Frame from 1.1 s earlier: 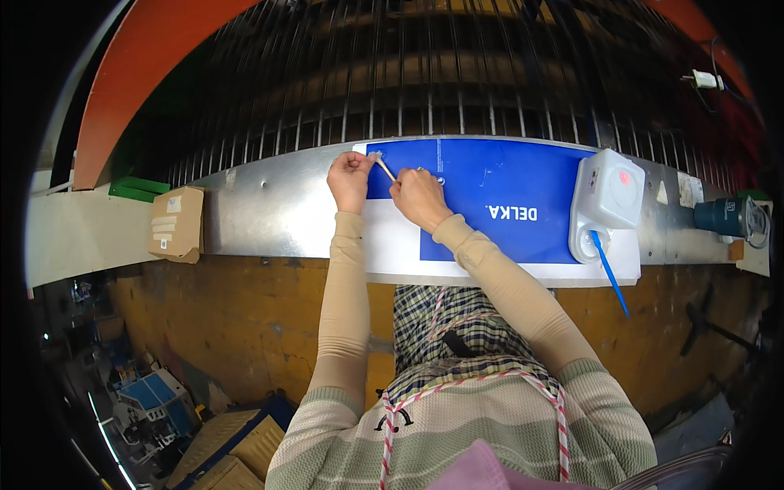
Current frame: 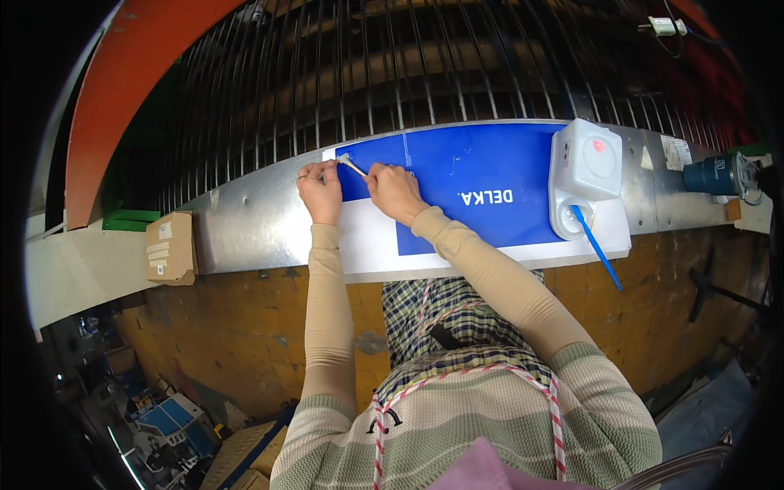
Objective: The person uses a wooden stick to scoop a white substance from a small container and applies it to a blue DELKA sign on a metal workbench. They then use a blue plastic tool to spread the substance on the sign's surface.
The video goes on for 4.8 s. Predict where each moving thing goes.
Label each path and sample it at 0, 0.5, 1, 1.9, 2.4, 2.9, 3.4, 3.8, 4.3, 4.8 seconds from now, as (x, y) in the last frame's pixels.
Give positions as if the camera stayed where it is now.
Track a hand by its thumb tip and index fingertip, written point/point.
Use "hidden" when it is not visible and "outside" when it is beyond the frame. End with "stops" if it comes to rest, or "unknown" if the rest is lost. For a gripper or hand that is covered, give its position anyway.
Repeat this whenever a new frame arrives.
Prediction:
left hand: (332, 164)/(334, 163) (337, 156)/(325, 161) (338, 139)/(349, 134) (446, 132)/(434, 117) (442, 126)/(433, 124) (440, 129)/(435, 128) (436, 127)/(433, 126) (440, 126)/(435, 125) (446, 112)/(434, 119) (453, 110)/(442, 112)
right hand: (368, 177)/(374, 181) (363, 183)/(372, 177) (380, 161)/(380, 157) (516, 109)/(525, 114) (518, 108)/(530, 116) (523, 111)/(528, 114) (521, 104)/(519, 103) (533, 104)/(528, 103) (532, 99)/(531, 97) (535, 98)/(532, 92)

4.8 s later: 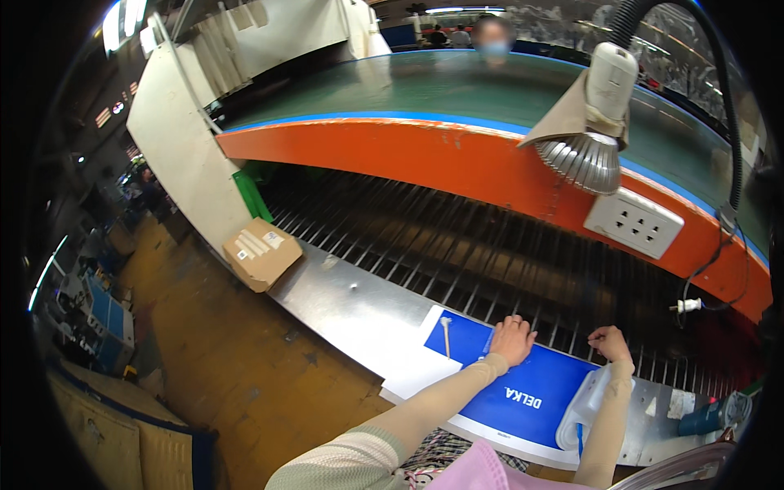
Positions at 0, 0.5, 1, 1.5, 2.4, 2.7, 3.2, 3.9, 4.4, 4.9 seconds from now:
right hand: (591, 345)/(591, 340) (589, 328)/(589, 327) outside/(604, 468) (573, 488)/(589, 468) (631, 484)/(636, 466) (606, 481)/(624, 457) outside/(626, 466) outside/(604, 475) (617, 472)/(624, 435) outside/(620, 483)

